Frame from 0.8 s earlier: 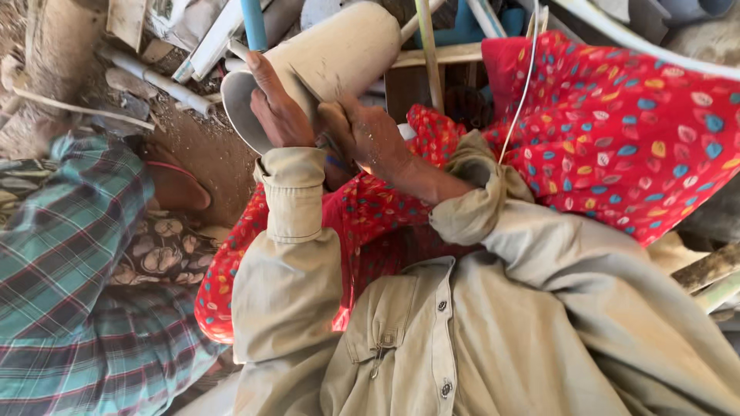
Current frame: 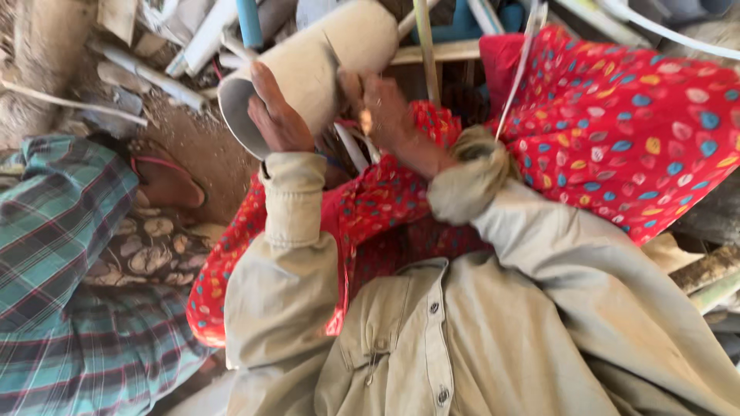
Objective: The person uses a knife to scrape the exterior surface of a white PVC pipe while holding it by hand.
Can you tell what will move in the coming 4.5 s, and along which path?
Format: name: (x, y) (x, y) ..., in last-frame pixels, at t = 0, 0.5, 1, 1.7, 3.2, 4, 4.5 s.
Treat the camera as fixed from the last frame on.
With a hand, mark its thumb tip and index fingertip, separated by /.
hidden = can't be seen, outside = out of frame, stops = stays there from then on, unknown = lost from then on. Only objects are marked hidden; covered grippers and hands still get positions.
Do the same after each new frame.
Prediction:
wide white PVC pipe: (310, 72) (302, 74) (304, 75) (289, 86) (299, 92) (284, 96) (288, 84)
knife with a wooden handle: (341, 69) (331, 72) (302, 116) (319, 74) (338, 72) (319, 89) (312, 95)
left hand: (253, 64)/(263, 59) (250, 66)/(243, 51) (230, 78)/(236, 58) (241, 81)/(225, 62) (244, 88)/(258, 75) (229, 84)/(263, 88) (221, 84)/(242, 76)
right hand: (329, 96)/(338, 97) (336, 95)/(343, 99) (320, 138)/(318, 121) (331, 123)/(334, 95) (336, 101)/(338, 95) (333, 107)/(337, 110) (321, 110)/(321, 102)

